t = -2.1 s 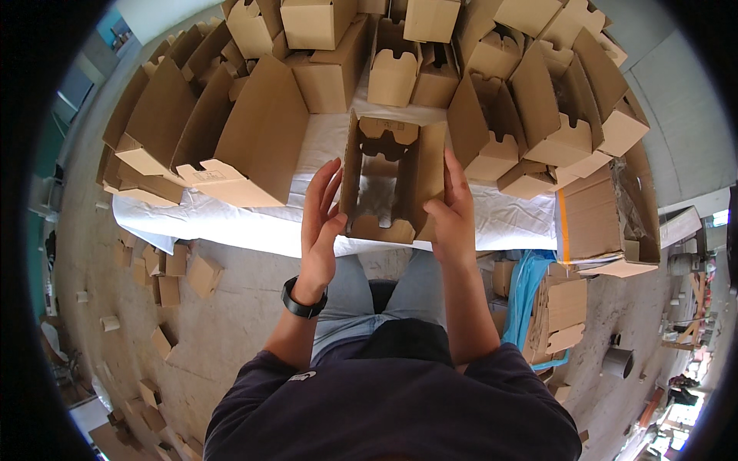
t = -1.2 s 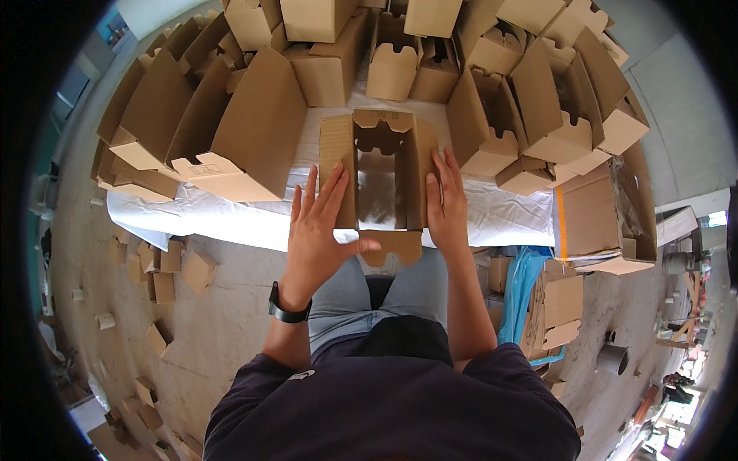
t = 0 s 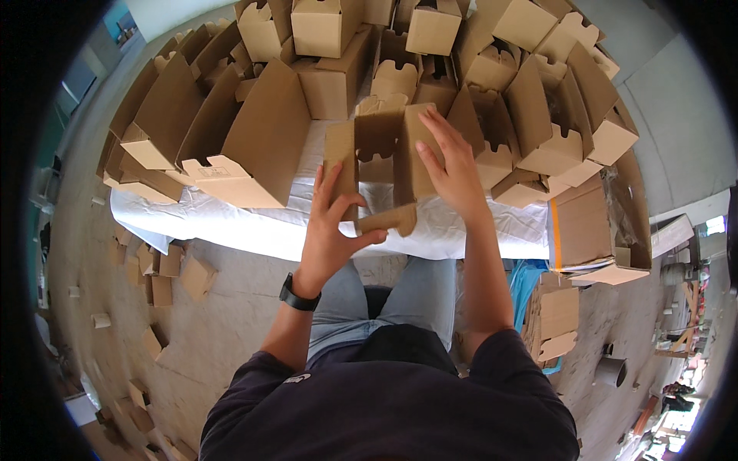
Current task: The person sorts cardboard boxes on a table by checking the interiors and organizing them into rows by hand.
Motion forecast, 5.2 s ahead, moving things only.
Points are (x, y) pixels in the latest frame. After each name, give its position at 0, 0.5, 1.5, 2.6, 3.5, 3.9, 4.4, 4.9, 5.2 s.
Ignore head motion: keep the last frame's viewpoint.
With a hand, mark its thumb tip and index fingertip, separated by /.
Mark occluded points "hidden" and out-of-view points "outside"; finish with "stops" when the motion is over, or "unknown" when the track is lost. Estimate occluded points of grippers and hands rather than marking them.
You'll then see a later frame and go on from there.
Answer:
small narrow cardboard box: (381, 167) (379, 170) (382, 164) (385, 164) (377, 162) (370, 161) stops
left hand: (379, 234)/(360, 205) (370, 230)/(355, 202) (367, 211)/(349, 180) (370, 202)/(368, 150) (371, 173)/(381, 110) (372, 163)/(377, 103) (365, 139)/(393, 107) (365, 139)/(387, 113) (366, 142)/(380, 118)
right hand: (419, 147)/(422, 117) (416, 231)/(403, 203) (405, 210)/(410, 207) (422, 176)/(444, 143) (394, 201)/(429, 169) (397, 201)/(414, 169) (394, 208)/(397, 181) (371, 219)/(390, 184) (372, 219)/(389, 186)

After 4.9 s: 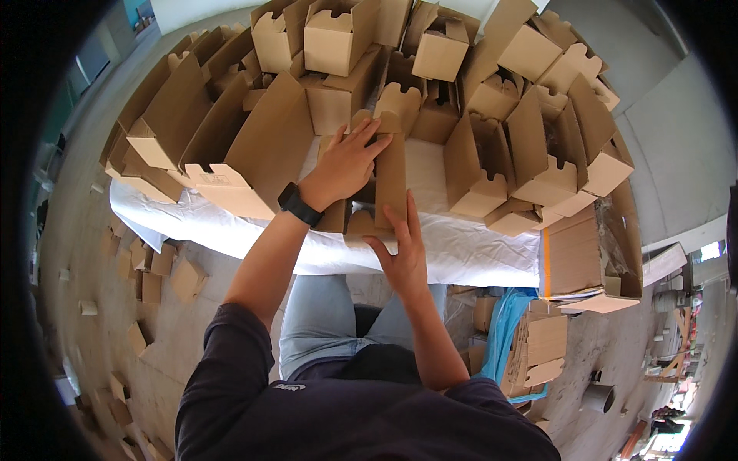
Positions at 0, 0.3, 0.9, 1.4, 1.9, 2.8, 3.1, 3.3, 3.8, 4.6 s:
left hand: (366, 160)/(390, 136) (367, 162)/(382, 140) (328, 202)/(306, 163) (336, 223)/(321, 186) (354, 226)/(352, 211) (364, 222)/(361, 208) (361, 223)/(360, 210) (359, 222)/(358, 210) (351, 221)/(349, 207) (354, 223)/(349, 207)
right hand: (366, 239)/(387, 207) (367, 239)/(386, 208) (365, 241)/(386, 209) (367, 242)/(388, 209) (371, 240)/(386, 211) (395, 220)/(393, 204) (394, 222)/(392, 204) (393, 223)/(391, 206) (397, 164)/(408, 137) (396, 170)/(408, 132)

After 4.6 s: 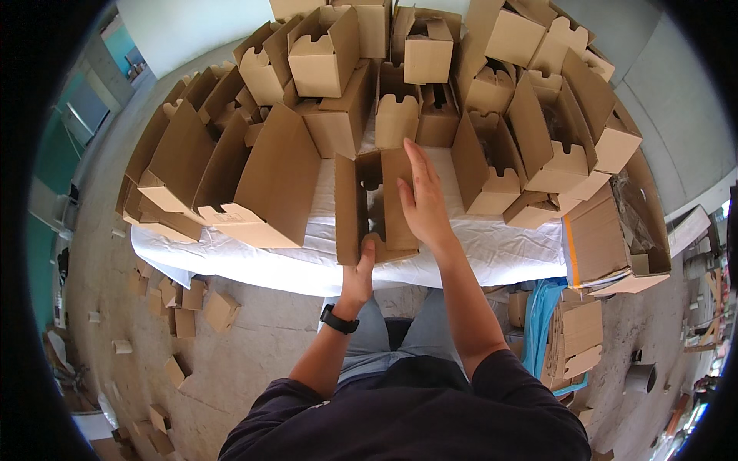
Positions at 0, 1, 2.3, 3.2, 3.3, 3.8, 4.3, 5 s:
left hand: (371, 241)/(364, 225) (373, 240)/(368, 222) (376, 236)/(348, 204) (383, 248)/(387, 201) (384, 251)/(387, 202) (394, 256)/(381, 207) (388, 254)/(371, 209) (391, 262)/(375, 206)
right hand: (403, 182)/(409, 143) (389, 200)/(395, 162) (377, 212)/(396, 170) (395, 207)/(402, 170) (396, 207)/(401, 170) (396, 196)/(396, 169) (396, 195)/(400, 165) (399, 255)/(402, 212)

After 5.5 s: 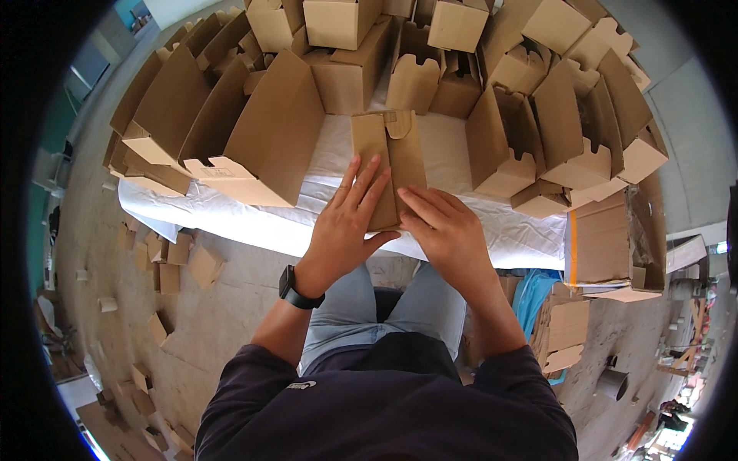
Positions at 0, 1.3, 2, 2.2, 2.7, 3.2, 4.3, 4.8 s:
small narrow cardboard box: (389, 169) (392, 170) (391, 169) (391, 170) (392, 172) (418, 170) (422, 142) (395, 164)
left hand: (397, 232)/(388, 171) (394, 232)/(390, 171) (396, 232)/(388, 168) (397, 232)/(388, 167) (380, 210)/(358, 176) (388, 235)/(380, 186) (379, 220)/(363, 183) (355, 187)/(325, 157)
right hand: (415, 228)/(412, 210) (410, 222)/(412, 220) (415, 228)/(416, 213) (413, 226)/(415, 203) (436, 217)/(442, 193) (429, 221)/(431, 197) (440, 162)/(457, 139) (450, 190)/(435, 170)

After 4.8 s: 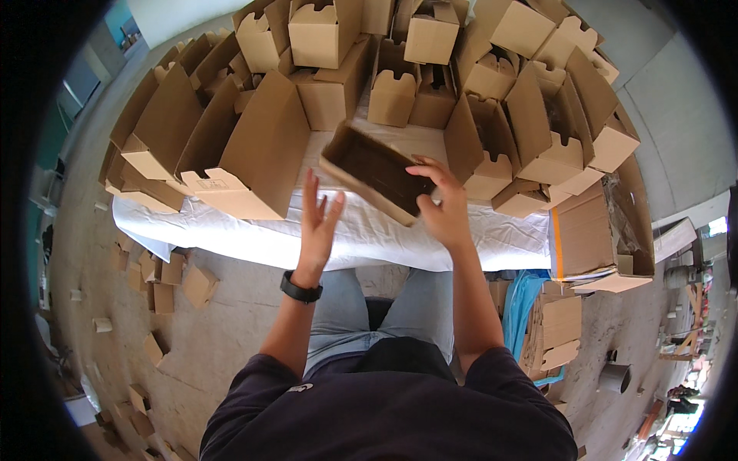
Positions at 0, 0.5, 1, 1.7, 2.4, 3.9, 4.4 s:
small narrow cardboard box: (378, 173) (395, 201) (396, 201) (397, 191) (397, 192) (514, 290) (462, 341)
left hand: (342, 196)/(313, 169) (345, 203)/(334, 162) (343, 207)/(344, 164) (359, 208)/(333, 159) (365, 210)/(341, 164) (412, 229)/(421, 194) (415, 231)/(427, 208)
right hand: (430, 195)/(415, 176) (448, 190)/(450, 179) (443, 198)/(455, 175) (439, 206)/(459, 168) (428, 216)/(432, 194) (529, 330)/(537, 327) (448, 362)/(449, 362)

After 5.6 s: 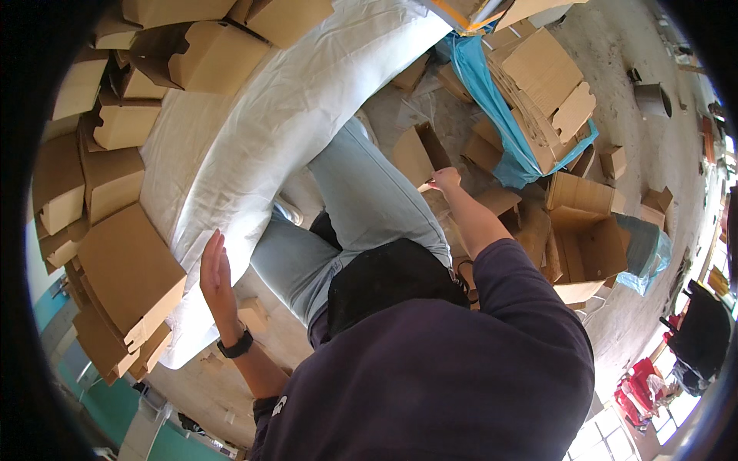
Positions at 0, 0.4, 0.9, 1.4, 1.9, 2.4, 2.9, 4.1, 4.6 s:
small narrow cardboard box: (421, 156) (431, 116) stops
larger cardboard box with notched flaps: (496, 207) (496, 207) (493, 223) (484, 191) (356, 142) (164, 183) (171, 149) (173, 158) (164, 167)
left hand: (220, 254)/(216, 234) (224, 242)/(222, 222) (231, 248)/(224, 225) (234, 247)/(221, 229) (264, 269)/(217, 209) (173, 263)/(180, 234) (209, 229)/(182, 226) (210, 224)/(191, 228) (199, 230)/(174, 245)
right hand: (432, 171)/(432, 174) (431, 187)/(432, 186) (474, 215)/(479, 221) (491, 211)/(493, 209) (464, 188)/(451, 179) (161, 113)/(136, 95) (251, 155)/(232, 111) (257, 137)/(237, 112) (245, 151)/(238, 123)

